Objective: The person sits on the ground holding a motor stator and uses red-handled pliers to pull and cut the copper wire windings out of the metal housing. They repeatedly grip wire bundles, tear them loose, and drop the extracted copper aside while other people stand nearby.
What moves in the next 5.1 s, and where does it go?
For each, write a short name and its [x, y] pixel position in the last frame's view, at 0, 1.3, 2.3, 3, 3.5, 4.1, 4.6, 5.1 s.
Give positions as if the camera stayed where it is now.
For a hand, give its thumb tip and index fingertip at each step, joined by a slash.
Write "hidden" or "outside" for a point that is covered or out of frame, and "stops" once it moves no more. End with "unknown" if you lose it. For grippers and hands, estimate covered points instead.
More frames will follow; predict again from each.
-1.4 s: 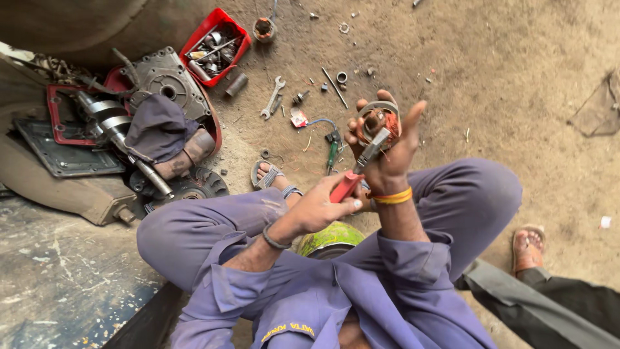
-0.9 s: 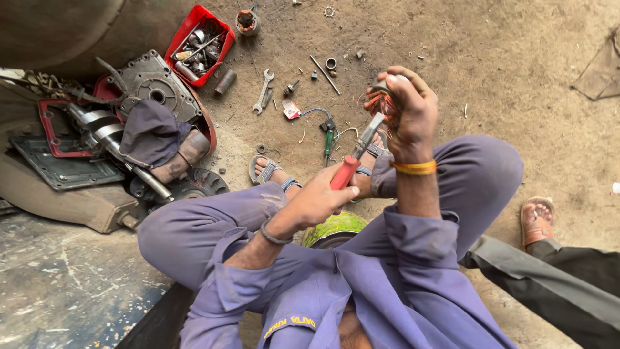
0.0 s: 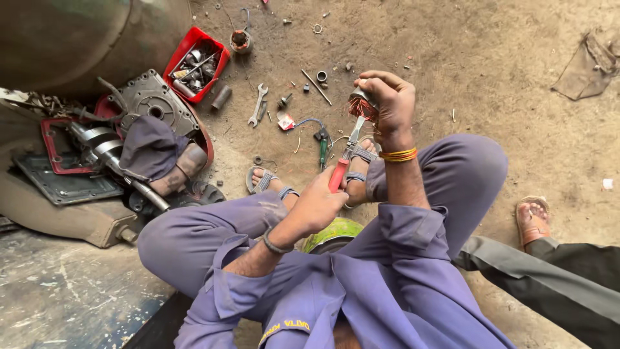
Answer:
red-handled pliers: [345, 158] [331, 149] [321, 155] [324, 154] [325, 156] [331, 134] [334, 135] [347, 128]
motor stator with copper windings: [365, 102] [356, 105] [342, 114] [347, 119] [345, 126] [345, 111] [352, 109] [353, 103]
left hand: [343, 195]/[340, 187] [332, 165]/[321, 134] [326, 160]/[336, 160] [332, 166]/[322, 163] [338, 163]/[320, 172] [339, 150]/[316, 141] [358, 159]/[326, 174] [368, 158]/[343, 168]
right hand: [366, 75]/[360, 69] [370, 78]/[349, 85] [348, 88]/[341, 90] [351, 96]/[337, 106] [362, 109]/[335, 111] [350, 82]/[339, 88] [346, 81]/[342, 78] [370, 58]/[344, 75]

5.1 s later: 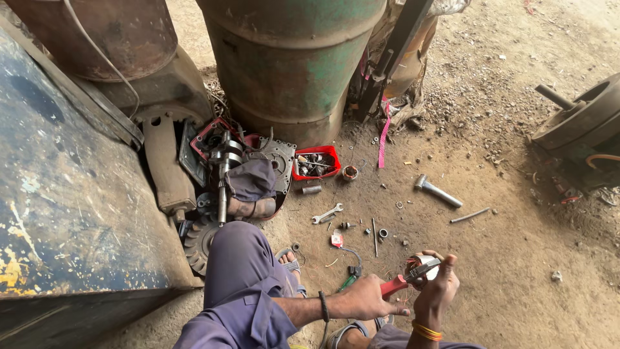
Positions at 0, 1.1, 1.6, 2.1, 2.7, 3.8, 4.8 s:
red-handled pliers: [402, 281] [391, 274] [374, 304] [331, 282] [369, 295] [383, 301] [371, 288]
motor stator with copper windings: [422, 269] [404, 271] [499, 310] [453, 285] [434, 280] [445, 284] [462, 280]
left hand: [406, 314]/[377, 308] [386, 292]/[377, 292] [360, 324]/[346, 324] [316, 289]/[312, 288] [356, 311]/[358, 310] [365, 318]/[366, 317] [355, 303]/[351, 302]
right hand: [455, 252]/[426, 248] [428, 257]/[414, 251] [533, 319]/[519, 299] [479, 274]/[461, 261] [448, 272]/[437, 261] [471, 274]/[473, 268] [479, 292]/[479, 263]

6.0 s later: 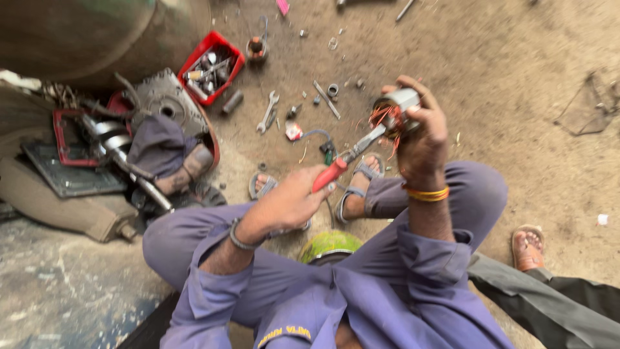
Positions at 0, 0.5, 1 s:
red-handled pliers: [342, 163] [325, 196] [304, 177]
motor stator with copper windings: [398, 111] [517, 116] [491, 93]
left hand: [334, 188]/[330, 180] [307, 219]/[306, 207] [284, 190]/[282, 189]
right hand: [415, 112]/[402, 83] [565, 94]/[544, 89] [542, 103]/[487, 72]

